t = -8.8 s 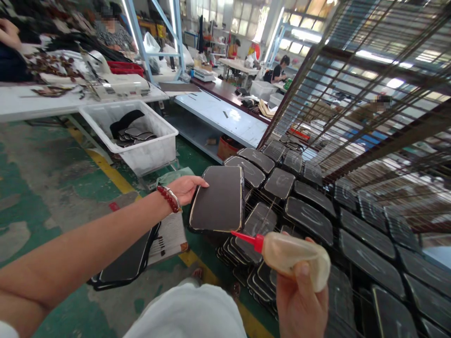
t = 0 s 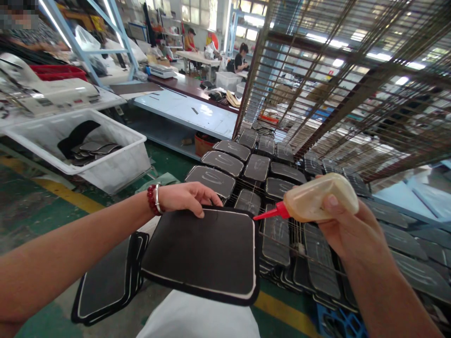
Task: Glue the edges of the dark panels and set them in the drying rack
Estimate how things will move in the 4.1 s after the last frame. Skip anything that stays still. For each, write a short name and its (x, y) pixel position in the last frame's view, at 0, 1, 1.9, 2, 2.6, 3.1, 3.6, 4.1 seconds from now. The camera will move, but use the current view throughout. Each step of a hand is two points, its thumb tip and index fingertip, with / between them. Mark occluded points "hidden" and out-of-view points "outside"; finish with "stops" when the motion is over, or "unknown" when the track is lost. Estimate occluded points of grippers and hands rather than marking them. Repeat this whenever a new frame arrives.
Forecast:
glue bottle with red nozzle: (317, 200) (315, 210) (320, 212) (317, 213) (297, 221) (284, 230) (287, 226) (302, 211)
dark rounded panel: (202, 253) (201, 232) (212, 219) (213, 220) (213, 218) (213, 208) (208, 192) (212, 189)
left hand: (203, 220)/(221, 211) (200, 207)/(216, 198) (202, 198)/(209, 183) (202, 198)/(208, 184) (203, 196)/(206, 182) (201, 190)/(203, 179) (193, 181)/(195, 171) (194, 185)/(200, 177)
right hand: (326, 195)/(321, 181) (324, 208)/(318, 189) (332, 206)/(331, 200) (328, 207)/(326, 202) (305, 218)/(307, 209) (290, 229)/(296, 210) (292, 226)/(298, 208) (306, 211)/(316, 197)

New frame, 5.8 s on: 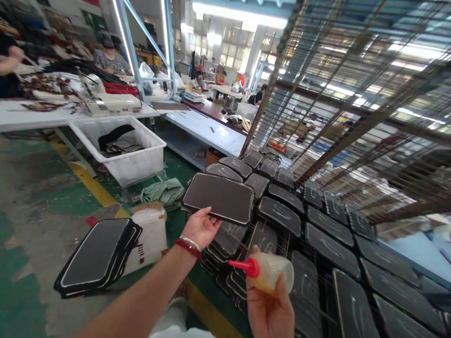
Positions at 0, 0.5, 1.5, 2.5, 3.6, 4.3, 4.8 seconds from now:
glue bottle with red nozzle: (268, 273) (300, 322) outside outside outside outside (260, 316)
dark rounded panel: (219, 198) (220, 218) (223, 302) (215, 295) (212, 280) (205, 249) (203, 253)
right hand: (283, 269)/(273, 256) (322, 321)/(302, 295) outside/(393, 312) outside/(399, 333) outside/(330, 321) outside/(319, 317) (280, 310)/(273, 288)

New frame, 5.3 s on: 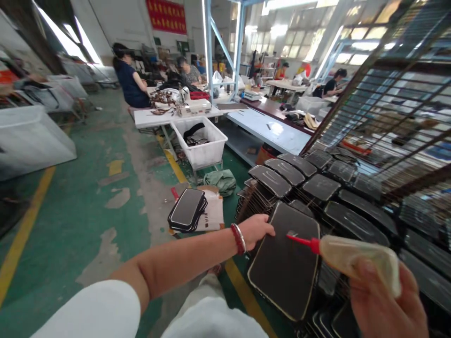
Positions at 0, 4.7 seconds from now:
left hand: (274, 236)/(277, 227) (203, 225)/(203, 224)

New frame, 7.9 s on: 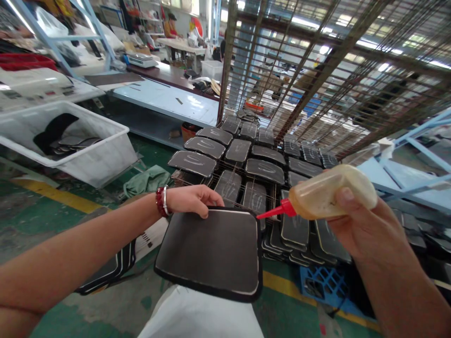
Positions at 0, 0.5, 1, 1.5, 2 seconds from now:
glue bottle with red nozzle: (328, 194) (318, 197) (319, 201) (324, 215) (327, 208)
dark rounded panel: (209, 251) (208, 252) (211, 240) (212, 224) (217, 218)
left hand: (205, 221)/(222, 217) (204, 220)/(221, 216) (206, 212)/(223, 209) (206, 202)/(221, 197) (206, 198)/(217, 186)
right hand: (337, 188)/(331, 177) (327, 192)/(323, 179) (330, 196)/(322, 182) (337, 209)/(325, 193) (339, 201)/(336, 197)

